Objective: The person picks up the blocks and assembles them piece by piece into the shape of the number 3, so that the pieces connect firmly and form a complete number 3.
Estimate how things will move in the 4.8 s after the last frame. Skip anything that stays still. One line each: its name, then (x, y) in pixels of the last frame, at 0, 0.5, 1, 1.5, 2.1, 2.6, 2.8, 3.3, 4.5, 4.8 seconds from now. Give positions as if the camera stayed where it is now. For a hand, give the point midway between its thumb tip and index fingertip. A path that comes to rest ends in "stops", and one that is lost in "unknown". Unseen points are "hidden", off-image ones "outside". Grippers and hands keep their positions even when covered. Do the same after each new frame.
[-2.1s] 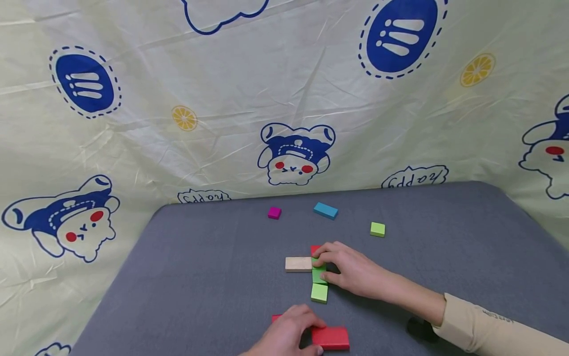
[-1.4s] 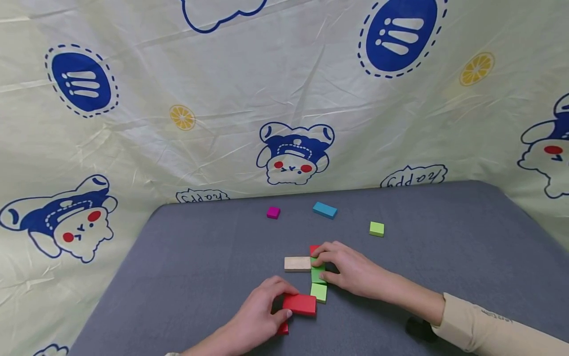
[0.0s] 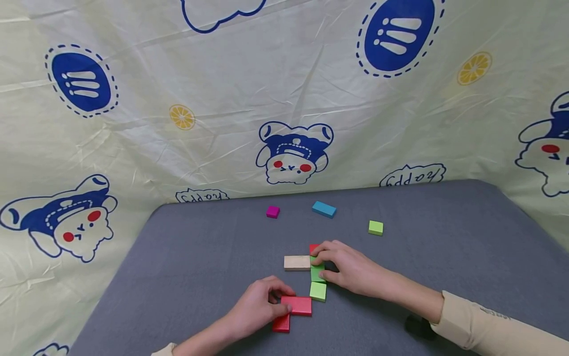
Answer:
small red square block: (281, 322) (281, 322) (281, 322) (281, 322) (279, 329) (272, 309) (270, 298) stops
left hand: (304, 299) (305, 298) (300, 297) (293, 313) (290, 327) (285, 306) (282, 296) (283, 295) (285, 295) (284, 283)

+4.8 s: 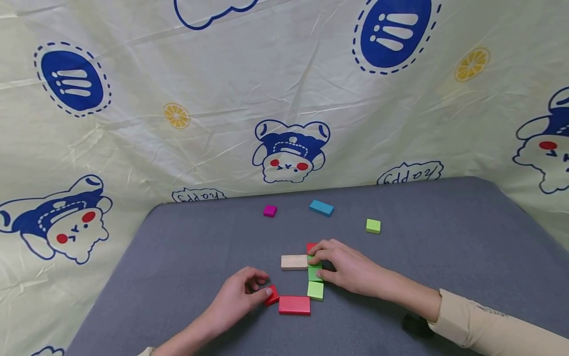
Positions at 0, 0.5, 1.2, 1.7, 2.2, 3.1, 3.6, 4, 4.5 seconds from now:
left hand: (281, 282) (286, 265) (297, 259) stops
right hand: (322, 269) (321, 269) (322, 270) (321, 268) (320, 267) (348, 246) (368, 228) (376, 225) (377, 226)

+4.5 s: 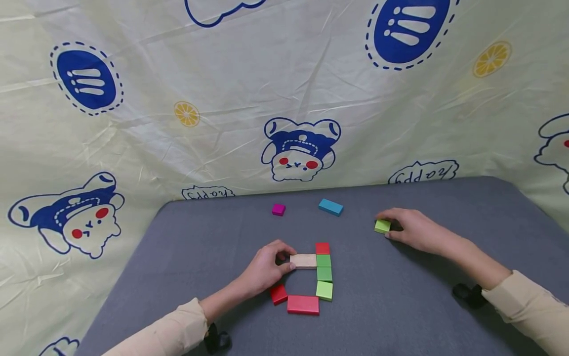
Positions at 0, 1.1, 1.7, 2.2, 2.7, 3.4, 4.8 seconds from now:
light green square block: (382, 226) (356, 229) (340, 228) (331, 231) (325, 235) (323, 236) (321, 236)
right hand: (388, 227) (365, 228) (349, 227) (339, 230) (334, 235) (331, 233) (331, 230)

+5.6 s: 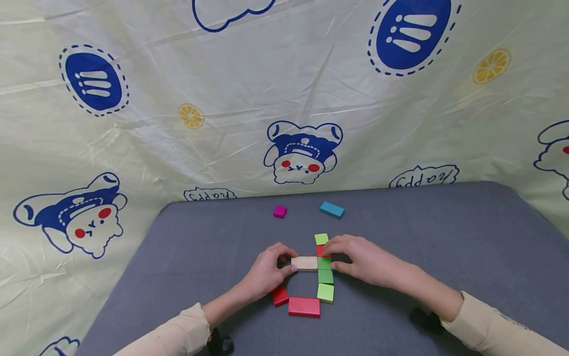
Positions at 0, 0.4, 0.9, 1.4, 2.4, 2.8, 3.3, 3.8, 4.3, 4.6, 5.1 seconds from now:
blue rectangular block: (333, 210) (333, 210) (333, 210) (333, 210) (333, 210) (333, 210) (333, 210) (333, 212) (326, 214) (319, 215) (311, 218)
left hand: (307, 261) (307, 261) (307, 261) (308, 257) (320, 220) (327, 209) (337, 206) (337, 211) (330, 213) (323, 214) (315, 218)

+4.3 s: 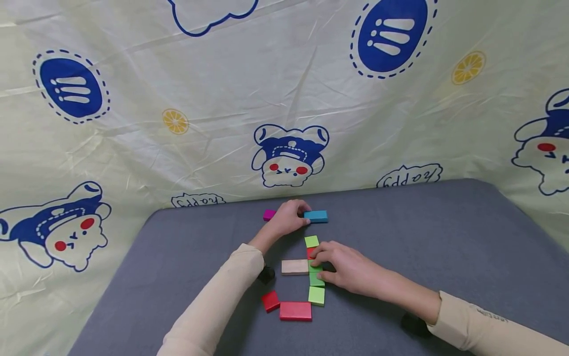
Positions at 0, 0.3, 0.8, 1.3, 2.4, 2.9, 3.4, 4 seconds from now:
blue rectangular block: (316, 216) (309, 218) (301, 220) (296, 229) stops
left hand: (320, 215) (313, 216) (305, 220) (301, 227) (303, 230) (294, 220) (282, 214) (282, 213)

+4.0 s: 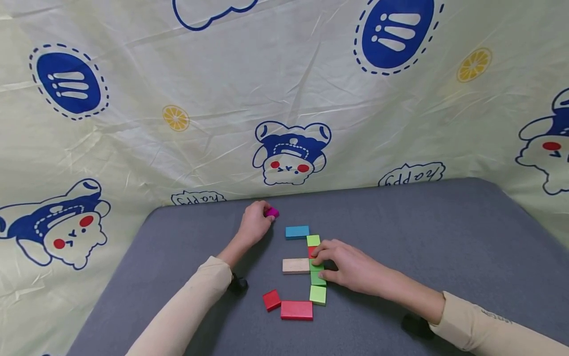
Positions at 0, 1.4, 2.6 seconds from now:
magenta square block: (272, 213) (273, 232) hidden
left hand: (283, 212) (284, 231) unknown

